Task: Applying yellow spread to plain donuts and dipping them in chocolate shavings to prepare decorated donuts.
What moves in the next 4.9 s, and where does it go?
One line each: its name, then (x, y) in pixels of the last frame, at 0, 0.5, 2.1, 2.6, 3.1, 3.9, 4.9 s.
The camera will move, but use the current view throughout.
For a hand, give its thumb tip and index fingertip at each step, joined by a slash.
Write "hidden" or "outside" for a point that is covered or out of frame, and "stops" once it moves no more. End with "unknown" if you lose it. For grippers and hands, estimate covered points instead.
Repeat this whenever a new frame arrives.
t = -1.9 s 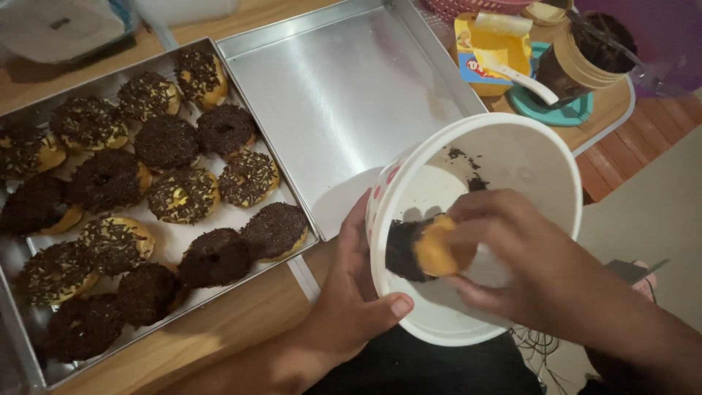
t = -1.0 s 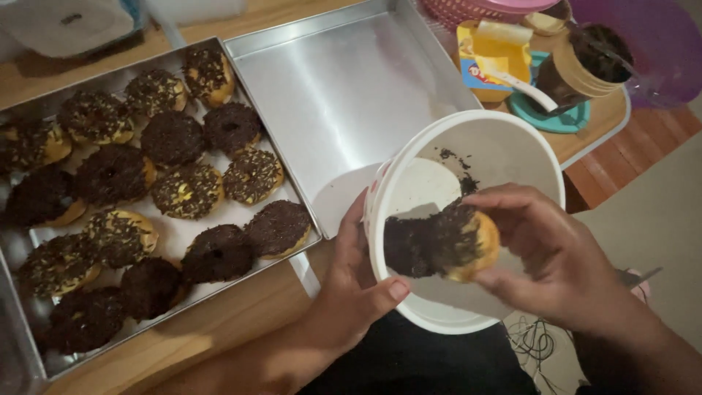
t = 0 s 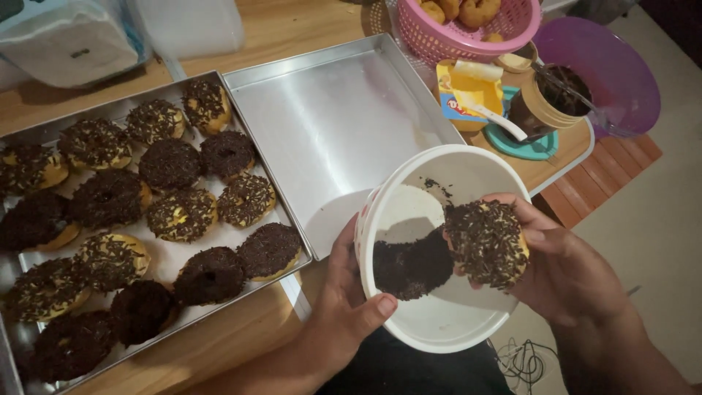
donut with chocolate sprinkles: (486, 242) (572, 97) (269, 91) (259, 87) stops
white plastic bowl with red flowers: (443, 248) (453, 262) hidden hidden (252, 339) (399, 91) outside
right hand: (525, 236)/(477, 209) (610, 85)/(540, 73) (273, 63)/(267, 76) (276, 45)/(275, 63) (342, 198)/(298, 156) (480, 101)/(464, 19) outside

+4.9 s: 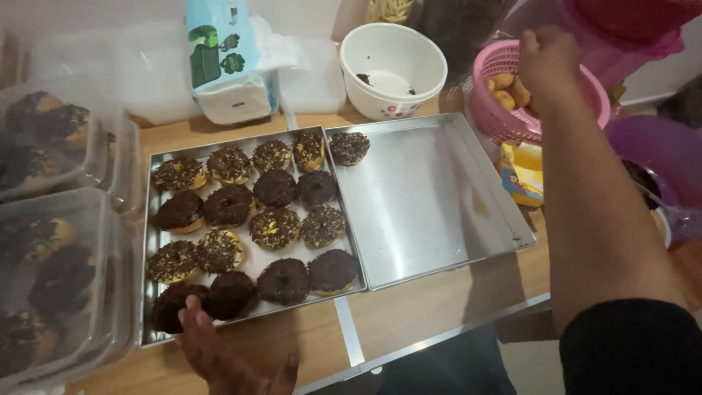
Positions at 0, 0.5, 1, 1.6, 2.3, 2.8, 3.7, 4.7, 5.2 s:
plain ring donut: hidden hidden (518, 116) (412, 309) (424, 326) (425, 329) (424, 328) (424, 325) (411, 312)
white plastic spoon: (554, 203) (554, 203) (554, 203) (554, 203) (554, 198) (557, 181) (552, 199) (568, 196) (585, 198)
left hand: (229, 339)/(207, 315) (207, 337)/(200, 318) (314, 370)/(211, 343) (437, 342)/(397, 273) (439, 363)/(416, 287) (441, 366)/(419, 290) (441, 363)/(417, 289) (439, 360)/(417, 287) (426, 348)/(397, 278)
right hand: (531, 32)/(523, 45) (520, 95)/(524, 67) (537, 141)/(556, 124) (451, 321)/(441, 299) (565, 212)/(561, 203) (565, 193)/(559, 173) (561, 205)/(550, 191) (579, 196)/(572, 191) (624, 209)/(615, 208)

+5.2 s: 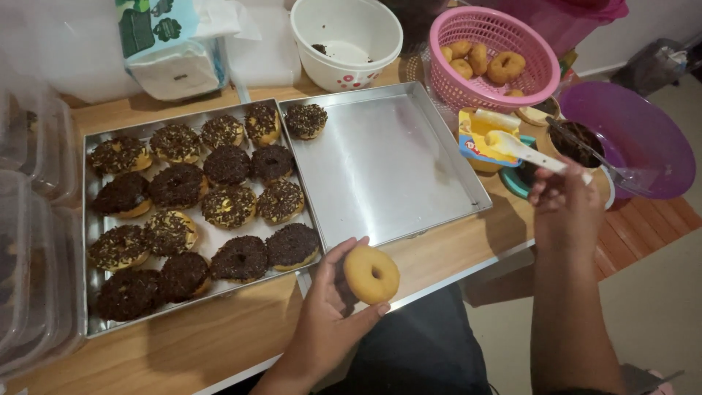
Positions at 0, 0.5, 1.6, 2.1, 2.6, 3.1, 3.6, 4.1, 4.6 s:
plain ring donut: (371, 274) (358, 271) (350, 272) (354, 270) (354, 272) (355, 272) (356, 272) (359, 275) (378, 309)
white plastic spoon: (535, 158) (429, 262) (479, 221) (510, 139) (510, 142) (510, 145) (511, 148) (462, 229) (399, 259)
left hand: (385, 306)/(356, 243) (370, 307)/(340, 246) (359, 309)/(334, 241) (366, 304)/(339, 240) (365, 304)/(341, 241) (365, 306)/(341, 241) (365, 305)/(342, 242) (365, 310)/(343, 242) (365, 344)/(371, 273)
right hand: (569, 165)/(562, 165) (447, 283)/(444, 262) (498, 233)/(500, 269) (532, 146)/(520, 144) (539, 151)/(534, 158) (538, 152)/(539, 159) (546, 158)/(548, 169) (475, 236)/(473, 231) (408, 257)/(411, 252)

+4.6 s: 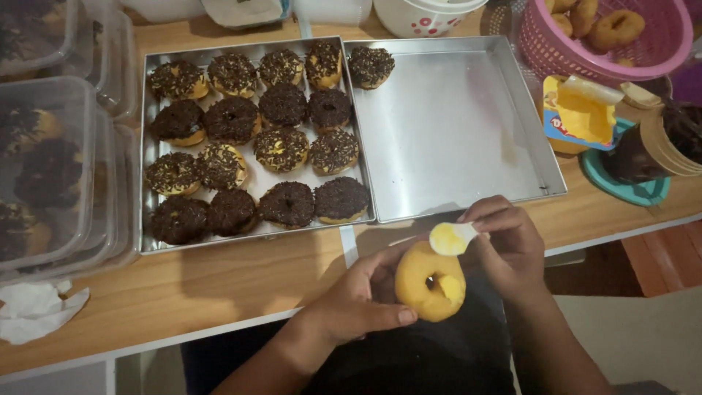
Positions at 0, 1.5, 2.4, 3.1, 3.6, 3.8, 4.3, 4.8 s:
plain ring donut: (430, 282) (410, 246) stops
white plastic spoon: (466, 234) (669, 133) hidden hidden (626, 137) (615, 137) (594, 135) (610, 134)
left hand: (413, 315)/(425, 243) (411, 279)/(403, 214) stops
right hand: (470, 233)/(476, 228) (688, 143)/(683, 124) (635, 142)/(632, 135) (645, 146)/(641, 141) (683, 149)/(667, 164) (644, 153)/(638, 169) (609, 149)/(609, 137) (607, 136)/(611, 131)

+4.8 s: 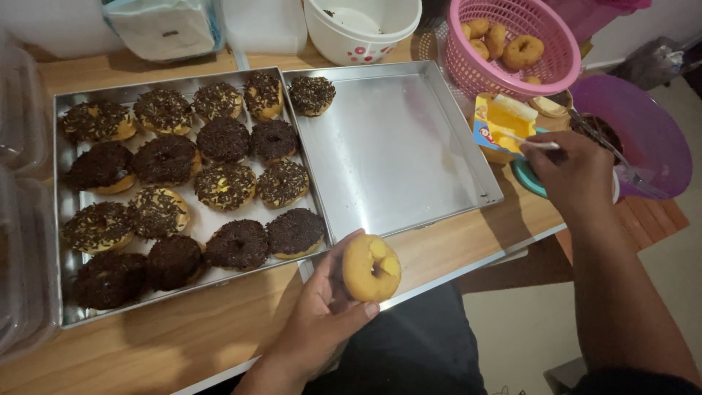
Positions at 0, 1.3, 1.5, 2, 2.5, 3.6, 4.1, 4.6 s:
plain ring donut: (371, 269) (370, 267) (370, 268) (372, 269) (366, 271) (376, 271) (387, 277) (376, 274)
white plastic spoon: (529, 144) (536, 138) (548, 132) (525, 200) (433, 281) (500, 286) (509, 279) (490, 314)
left hand: (377, 306)/(361, 237) (376, 306)/(359, 237) (376, 306)/(360, 237) (378, 309)/(357, 239) (378, 315)/(348, 245) (383, 313)/(359, 234) (392, 324)/(369, 239) (389, 316)/(356, 248)
right hand: (527, 146)/(529, 141) (545, 129)/(540, 146) (568, 117)/(561, 125) (564, 207)/(547, 209) (460, 285)/(452, 281) (569, 281)/(529, 276) (524, 283)/(533, 264) (549, 327)/(508, 298)

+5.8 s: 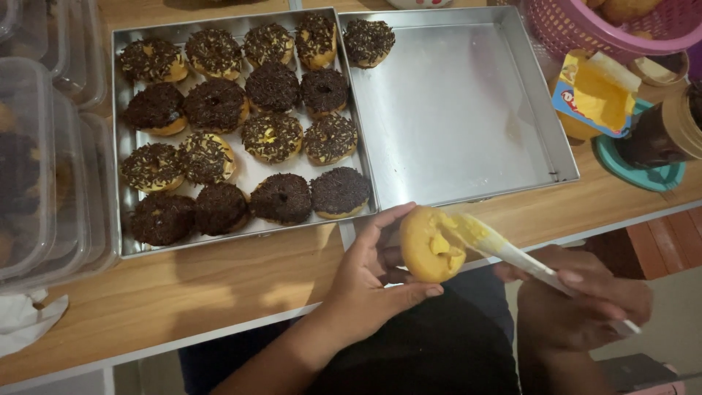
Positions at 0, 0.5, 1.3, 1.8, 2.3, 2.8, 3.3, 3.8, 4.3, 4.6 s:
plain ring donut: (432, 245) (430, 246) (434, 248) (427, 244) (430, 246) (428, 244) (422, 242) (424, 247) (420, 253) (425, 256)
white plastic spoon: (537, 269) (536, 252) (516, 238) (510, 281) (526, 262) (527, 250) (489, 260) (540, 256) (542, 253) (513, 248)
left hand: (439, 292)/(414, 210) (441, 293)/(412, 213) (442, 297)/(418, 215) (430, 289)/(412, 203) (433, 291)/(414, 203) (424, 284)/(411, 202) (415, 279)/(408, 204) (420, 286)/(411, 207) (412, 295)/(410, 215) (418, 297)/(417, 215)
right hand: (609, 304)/(569, 273) (587, 230)/(564, 251) (564, 216)/(539, 231) (545, 315)/(525, 289) (571, 281)/(542, 269) (564, 272)/(542, 261) (527, 282)/(507, 270) (583, 284)/(564, 267) (588, 249)/(564, 254) (561, 242)/(538, 246)

